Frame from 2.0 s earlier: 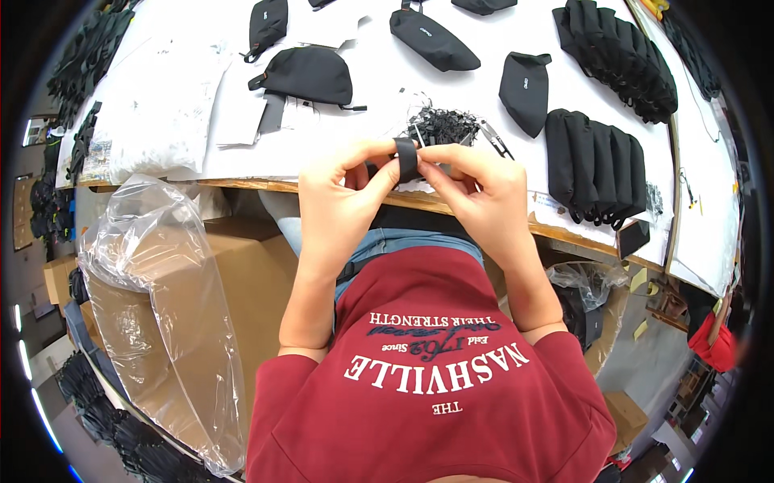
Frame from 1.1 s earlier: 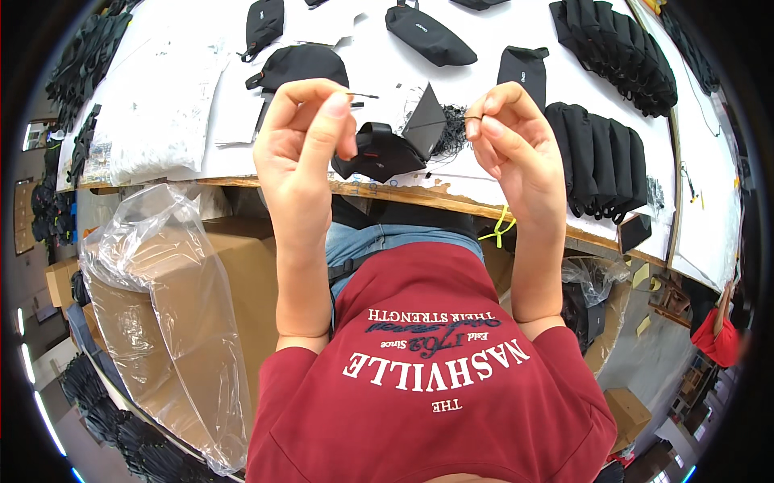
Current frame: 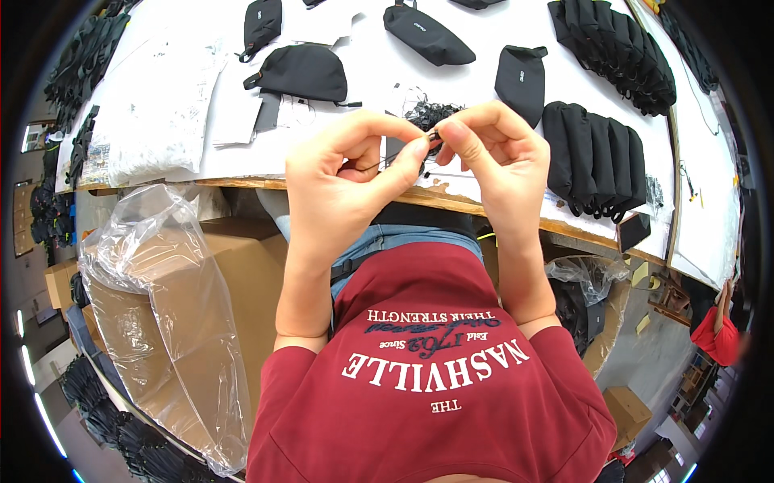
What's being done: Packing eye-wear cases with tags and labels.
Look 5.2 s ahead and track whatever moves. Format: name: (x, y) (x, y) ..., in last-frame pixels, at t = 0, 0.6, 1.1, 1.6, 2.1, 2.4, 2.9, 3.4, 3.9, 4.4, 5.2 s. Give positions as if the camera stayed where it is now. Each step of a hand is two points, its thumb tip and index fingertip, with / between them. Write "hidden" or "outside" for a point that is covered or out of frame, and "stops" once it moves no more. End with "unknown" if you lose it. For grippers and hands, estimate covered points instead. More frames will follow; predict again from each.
black zippered case: (392, 157) (379, 167) (429, 204) (437, 203) (434, 209) (431, 221) (385, 222) (394, 216) (418, 232) (426, 231) (403, 206)
black printed hang tag with string: (426, 157) (410, 142) (455, 115) (461, 117) (472, 126) (469, 133) (511, 148) (545, 123) (476, 163) (413, 201) hidden
left hand: (418, 148)/(411, 136) (386, 125)/(380, 117) (393, 204)/(425, 160) (430, 205)/(434, 149) (423, 203)/(419, 178) (414, 216)/(405, 202) (375, 224)/(368, 218) (382, 229)/(370, 227) (404, 252)/(391, 240) (405, 233)/(405, 216) (152, 116)/(150, 119)
right hand: (443, 129)/(442, 128) (405, 183)/(408, 114) (457, 125)/(440, 113) (466, 126)/(448, 115) (481, 140)/(455, 137) (480, 144)/(452, 140) (525, 140)/(522, 112) (568, 129)/(547, 114) (488, 131)/(468, 139) (421, 213)/(435, 211) (436, 224)/(452, 220)

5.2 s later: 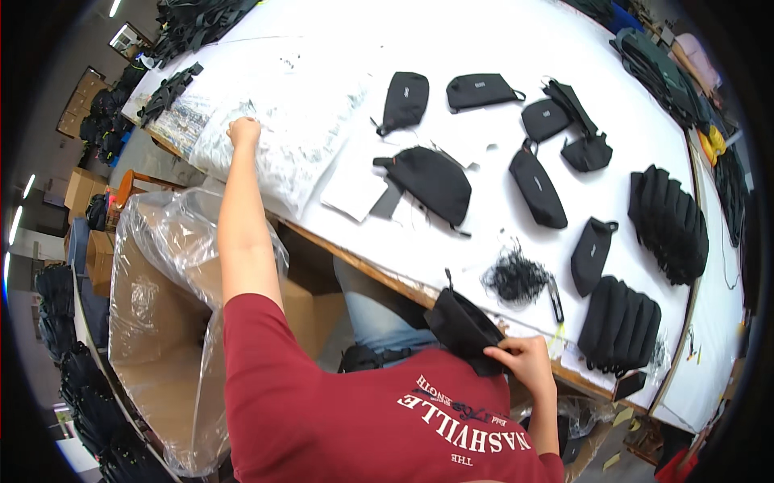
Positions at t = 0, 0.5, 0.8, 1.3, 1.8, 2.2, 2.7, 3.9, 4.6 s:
black zippered case: (466, 328) (463, 315) (459, 315) (458, 314) (456, 314) (450, 309) (460, 316) (459, 259) (486, 321)
handful of small white packets: hidden hidden (259, 110) (240, 112) (272, 72) (474, 192) (488, 211) (505, 228) (505, 228)
left hand: (252, 120)/(248, 120) (265, 114)/(261, 105) (265, 113)/(254, 109) (235, 99)/(229, 105) (269, 55)/(267, 59) (489, 192)/(483, 179) (499, 200)/(500, 188) (450, 254)/(454, 237) (496, 311)/(498, 293)
right hand: (488, 352)/(499, 351) (488, 332)/(500, 334) (487, 332)/(497, 333) (484, 331)/(494, 333) (481, 330)/(492, 330) (473, 332)/(482, 333) (477, 343)/(485, 344) (502, 312)/(509, 310) (540, 302)/(548, 296)

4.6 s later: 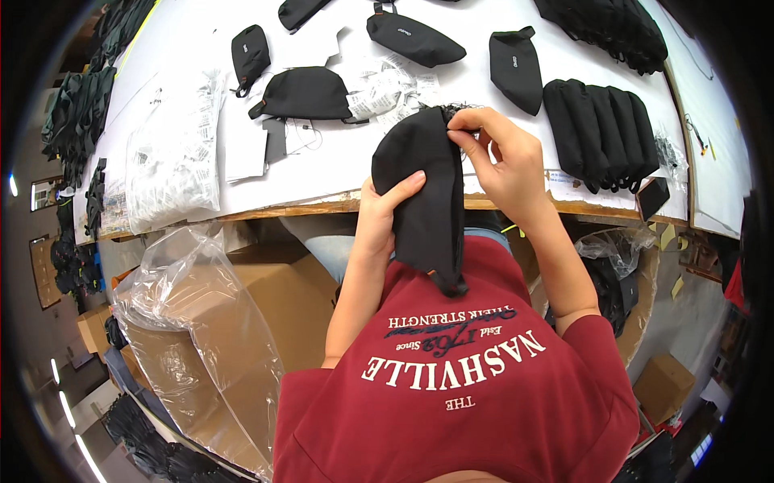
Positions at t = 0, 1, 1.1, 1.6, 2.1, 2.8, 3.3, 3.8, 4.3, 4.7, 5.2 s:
black zippered case: (423, 193) (375, 164) (377, 160) (438, 120) (415, 199) (424, 206) (677, 108) (653, 141) stops
black hang tag with white card: hidden hidden hidden hidden hidden hidden hidden hidden (271, 147) (255, 151) (256, 150)
thin black tag string: hidden hidden hidden hidden hidden hidden hidden hidden hidden (485, 96) (478, 63)
left hand: (421, 176)/(419, 157) (335, 103)/(353, 97) (330, 102)/(348, 96) outside (378, 234)/(345, 174) (384, 213)/(382, 189) (378, 186)/(381, 163) (306, 150)/(285, 131) (279, 150)/(262, 137) (241, 142)/(238, 140) (254, 138)/(245, 136)
right hand: (456, 138)/(459, 126) (431, 228)/(431, 221) (431, 213)/(432, 200) (499, 147)/(490, 144) (474, 171)/(451, 170) (484, 205)/(466, 181) (678, 152)/(688, 142) (660, 176)/(667, 155) (477, 147)/(484, 145) (504, 77)/(503, 79) (486, 15)/outside

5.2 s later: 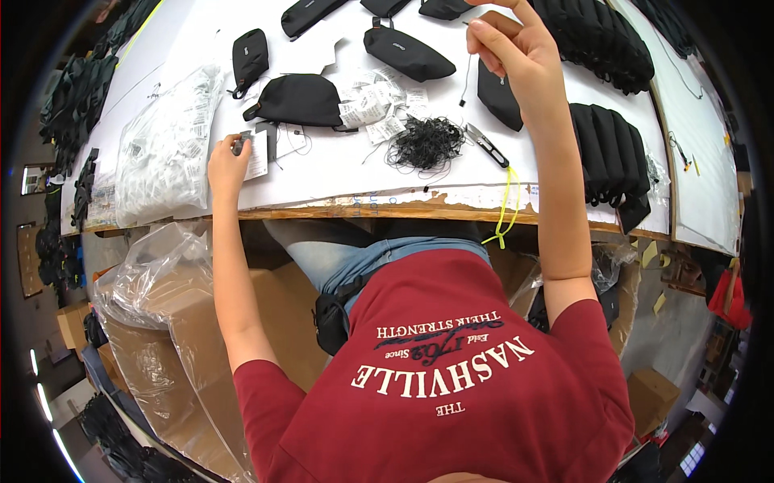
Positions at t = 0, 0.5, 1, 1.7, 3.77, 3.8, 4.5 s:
black zippered case: (300, 100) (300, 100) (300, 100) (300, 100) (334, 164) (338, 165) (342, 167)
black hang tag with white card: (248, 152) (354, 151) (390, 171) (400, 177) (387, 213) (389, 219) (387, 234)
thin black tag string: (467, 76) (402, 122) (403, 136) (415, 154) (390, 193) (391, 193) hidden
left hand: (247, 139)/(239, 138) (349, 138)/(339, 117) (402, 165)/(398, 138) (408, 175)/(406, 151) (331, 194)/(344, 183) (346, 204)/(358, 190) (369, 212)/(369, 206)
right hand: (478, 32)/(472, 8) (412, 143)/(407, 118) (407, 149)/(409, 132) (417, 159)/(418, 159) (395, 214)/(392, 213) (394, 214)/(392, 212) (402, 221)/(400, 213)

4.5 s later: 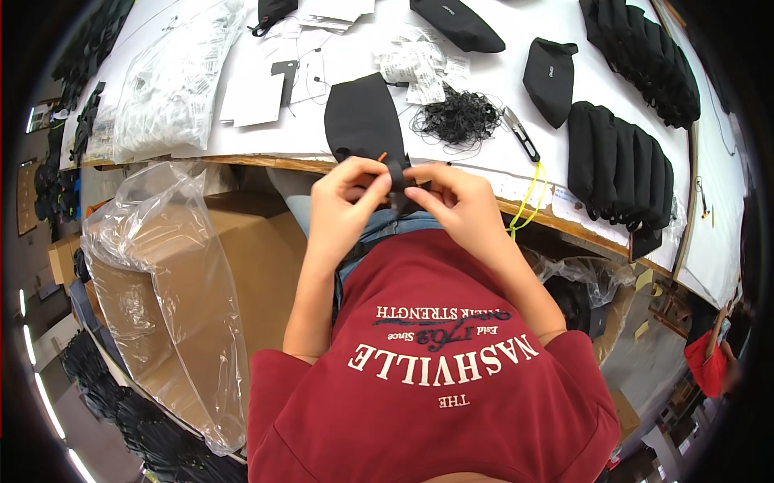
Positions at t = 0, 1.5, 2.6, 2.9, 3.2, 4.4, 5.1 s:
black zippered case: (364, 124) (363, 130) (362, 125) (362, 120) (362, 118) (370, 137) (389, 184)
black hang tag with white card: (400, 205) (400, 176) (445, 163) (444, 149) (435, 145) (478, 139) (500, 128)
thin black tag string: hidden (416, 194) (463, 184) (453, 177) (448, 169) hidden (469, 184)
left hand: (386, 178)/(387, 172) (410, 211)/(408, 206) (336, 138)/(340, 127) (338, 132)/(336, 121) (338, 130)/(333, 122) (345, 163)/(338, 157) (376, 217)/(368, 195)
right hand: (419, 194)/(418, 185) (425, 202)/(426, 186) (482, 186)/(480, 175) (475, 188)/(473, 176) (470, 186)/(470, 176) (464, 163)/(463, 139) (510, 122)/(495, 128)

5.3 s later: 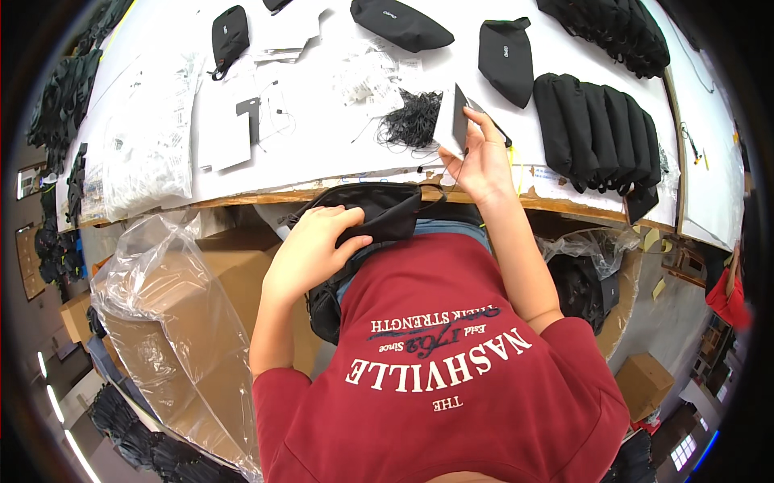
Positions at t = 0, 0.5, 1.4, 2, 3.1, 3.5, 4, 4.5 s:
black zippered case: (369, 211) (387, 211) (407, 219) (407, 222) (416, 190) (413, 151) (344, 150) (387, 172)
black hang tag with white card: (453, 121) (429, 151) hidden hidden hidden hidden hidden hidden
small white packet: hidden hidden hidden hidden (352, 80) (391, 149) hidden hidden
left hand: (366, 241)/(355, 224) (372, 232)/(358, 219) (395, 244)/(385, 232) (400, 245)/(405, 223) (361, 85)/(346, 80) (373, 156)/(371, 136) (306, 151)/(331, 128) (376, 153)/(384, 137)
right hand: (468, 109)/(452, 115) (437, 145)/(443, 143) (457, 219)/(452, 209) (451, 206)/(449, 201) (505, 160)/(498, 160) (517, 136)/(508, 127) (461, 169)/(452, 169) (460, 128)/(457, 99)

